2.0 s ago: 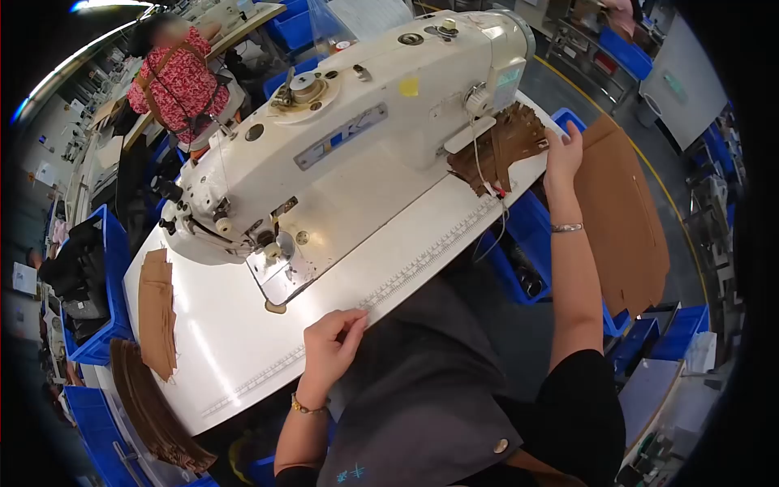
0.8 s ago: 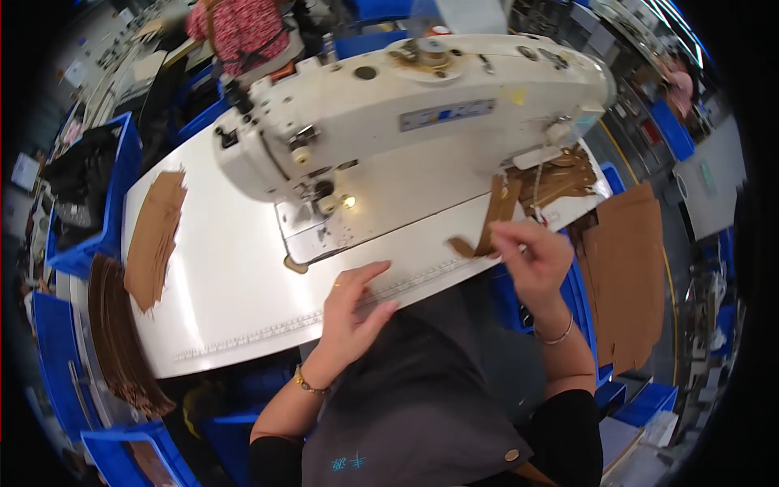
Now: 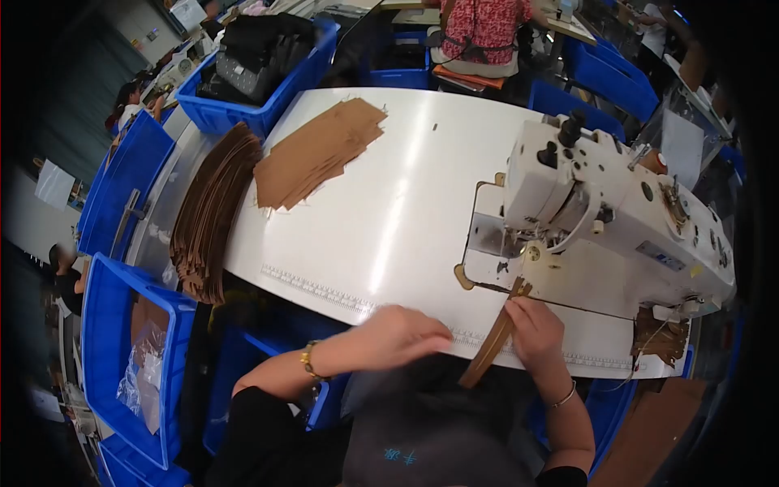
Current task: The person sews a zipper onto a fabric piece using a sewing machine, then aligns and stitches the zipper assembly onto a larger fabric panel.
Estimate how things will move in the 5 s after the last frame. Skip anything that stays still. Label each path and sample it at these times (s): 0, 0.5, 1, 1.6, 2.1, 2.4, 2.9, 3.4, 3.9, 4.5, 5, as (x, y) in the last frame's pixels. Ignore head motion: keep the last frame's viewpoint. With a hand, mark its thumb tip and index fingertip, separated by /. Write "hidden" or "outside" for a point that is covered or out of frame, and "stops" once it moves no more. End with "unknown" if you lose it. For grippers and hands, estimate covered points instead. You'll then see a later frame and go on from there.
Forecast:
brown zipper with gold teeth: (497, 332) (500, 319) (498, 319) (497, 323) (507, 335) (492, 339) (509, 266) (514, 258) (551, 323) (508, 307) (506, 306)
small brown rectangular fabric piece: hidden (323, 144) (284, 171) (284, 176) (392, 258) (456, 330) (443, 298) (459, 310) (476, 318) (493, 311) (493, 312)
stack of small brown fabric pieces: (316, 152) (318, 148) (281, 176) stops
left hand: (443, 345)/(442, 338) (329, 158)/(321, 131) (298, 185)/(285, 162) (277, 184)/(284, 168) (369, 234)/(384, 228) (443, 301)/(447, 291) (428, 276)/(416, 267) (426, 298)/(436, 286) (445, 312)/(458, 291) (464, 283)/(483, 264) (465, 285)/(496, 255)
right hand: (509, 320)/(508, 304) (505, 316)/(507, 301) (508, 316)/(506, 299) (511, 316)/(506, 298) (512, 319)/(509, 299) (504, 315)/(485, 290) (531, 258)/(523, 238) (527, 256)/(526, 245) (561, 302)/(550, 285) (506, 280)/(505, 261) (513, 280)/(504, 258)

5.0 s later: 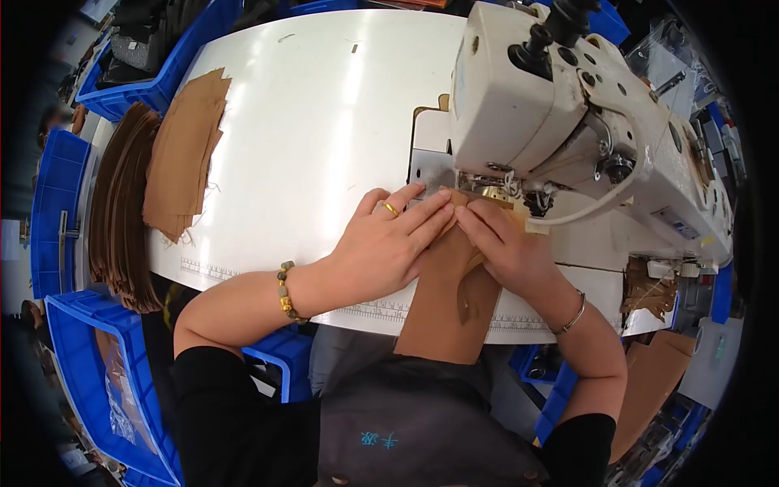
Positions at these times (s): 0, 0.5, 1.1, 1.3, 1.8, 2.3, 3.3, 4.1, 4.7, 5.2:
brown zipper with gold teeth: (469, 270) (477, 258) (485, 239) (485, 239) (484, 322) (459, 372) (444, 384) (490, 284) (463, 266) (451, 263)
small brown rectangular fabric piece: (453, 280) (466, 282) (476, 269) stops
left hand: (412, 246)/(449, 206) (431, 257)/(453, 203) (443, 236)/(457, 186) (444, 234)/(458, 187) (408, 359)/(431, 331) (407, 354)/(433, 334) (465, 258)/(473, 191) (450, 276)/(457, 207) (447, 275)/(449, 205) (430, 268)/(453, 202)
right hand: (476, 235)/(460, 208) (484, 230)/(462, 205) (488, 216)/(479, 208) (498, 218)/(474, 193) (465, 299)/(453, 278) (443, 360)/(445, 319) (439, 367)/(446, 331) (482, 262)/(476, 243) (471, 249)/(462, 229) (466, 239)/(463, 207)

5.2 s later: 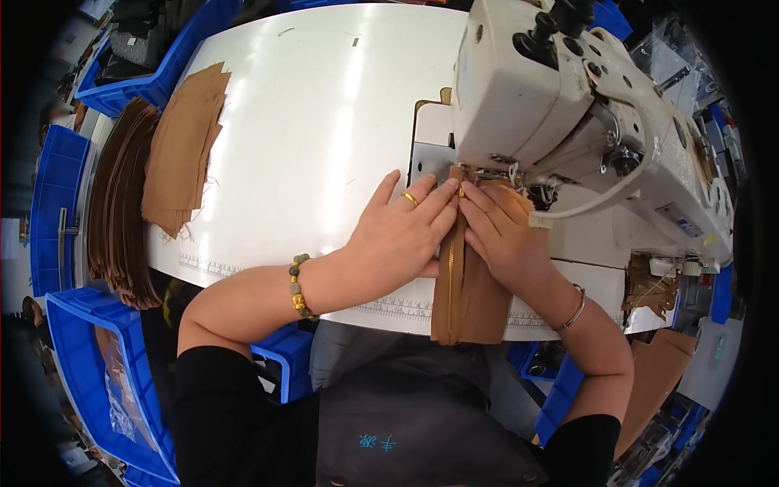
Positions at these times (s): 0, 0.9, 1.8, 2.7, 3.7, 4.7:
left hand: (432, 262)/(455, 196) (431, 255)/(454, 202) (433, 250)/(454, 203) (446, 258)/(456, 203) (445, 242)/(461, 195) (431, 312)/(455, 277)
right hand: (468, 234)/(465, 201) (468, 239)/(466, 205) (467, 254)/(463, 212) (469, 259)/(470, 210) (474, 247)/(475, 201) (442, 349)/(444, 328)

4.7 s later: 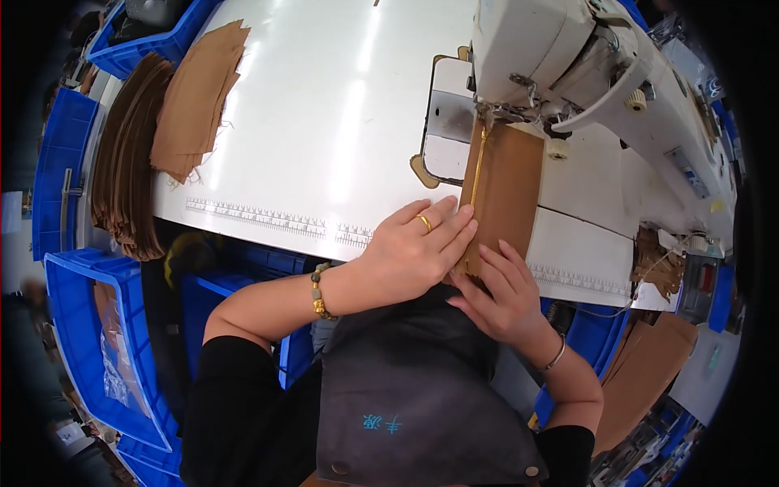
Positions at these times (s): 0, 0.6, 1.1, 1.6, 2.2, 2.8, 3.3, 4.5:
brown zipper with gold teeth: (476, 195) (475, 192) (473, 204) (476, 205) (478, 212) (458, 252) (456, 256) (472, 238)
small brown rectangular fabric piece: (503, 201) (499, 215) (496, 216) (497, 217) (496, 222) (502, 143) (500, 136) hidden
large brown panel with slot: hidden hidden hidden (119, 164) (54, 147) (410, 269) (401, 273) (435, 245)
left hand: (444, 257)/(470, 220) (436, 263)/(467, 221) (304, 192)/(292, 160) (100, 142)/(103, 147) (46, 130)/(50, 122) (449, 363)/(509, 320) (462, 234)/(473, 176) (453, 180)/(477, 141)
right hand: (453, 300)/(457, 275) (474, 188)/(479, 144) (472, 219)/(482, 152) (471, 218)/(482, 151) (470, 210)/(481, 152) (488, 196)/(479, 150) (482, 200)/(484, 149) (471, 216)/(486, 158)

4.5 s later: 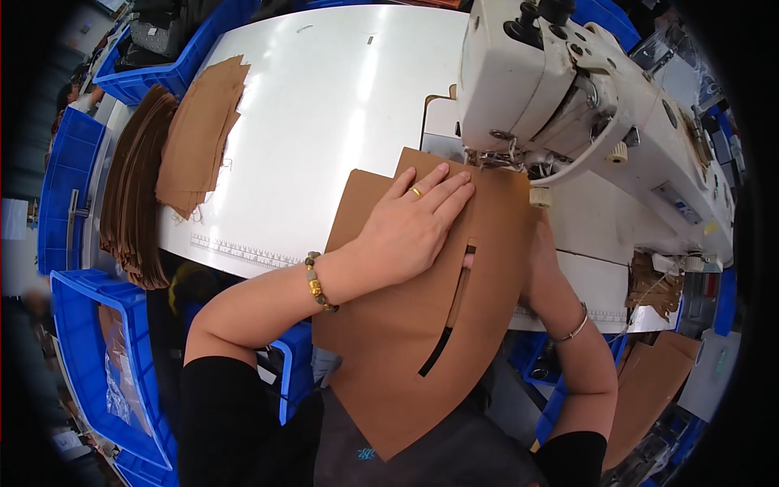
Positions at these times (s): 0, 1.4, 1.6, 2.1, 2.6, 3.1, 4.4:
brown zipper with gold teeth: (463, 278) (470, 227) (467, 229) (466, 232) (463, 240) stops
large brown panel with slot: (426, 286) (426, 248) (424, 245) (424, 243) (423, 241) (425, 241) (425, 234)
left hand: (444, 222)/(467, 184) (449, 180)/(452, 146) (447, 214)/(459, 174) unknown
right hand: (461, 257)/(476, 199) (461, 256)/(471, 197) (461, 255)/(471, 199) (462, 255)/(475, 207) (471, 253)/(476, 201) (468, 246)/(474, 197) (493, 213)/(512, 195)

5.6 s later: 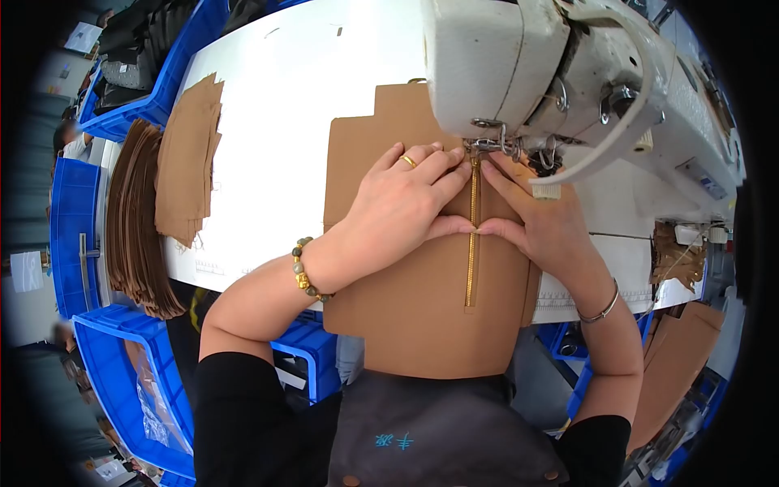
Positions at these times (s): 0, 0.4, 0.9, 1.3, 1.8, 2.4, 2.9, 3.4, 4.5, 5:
brown zipper with gold teeth: (472, 234) (473, 230) (472, 231) (474, 233) (472, 232) (471, 228) (472, 221) stops
small brown rectangular fabric piece: (532, 292) (533, 291) (536, 249) (534, 285) (534, 289) (533, 290) (533, 285) (534, 283) (523, 254) (523, 248)
large brown panel with slot: (430, 235) (431, 231) (430, 233) (431, 233) (429, 234) (430, 232) (430, 224) (431, 223) (431, 219) (426, 223)
left hand: (464, 228)/(462, 165) (464, 223)/(462, 163) (462, 223)/(464, 163) (461, 236)/(471, 186) (460, 242)/(468, 195) (458, 239)/(465, 180) (461, 231)/(463, 173) (460, 229)/(463, 168) (418, 274)/(420, 271) (401, 285)/(411, 270)
right hand: (480, 234)/(489, 165) (480, 232)/(489, 162) (559, 137)/(555, 135) (505, 192)/(499, 180) (488, 204)/(483, 178) (476, 214)/(479, 176) (482, 205)/(482, 165) (481, 202)/(481, 164) (505, 300)/(505, 288) (481, 309)/(477, 292)

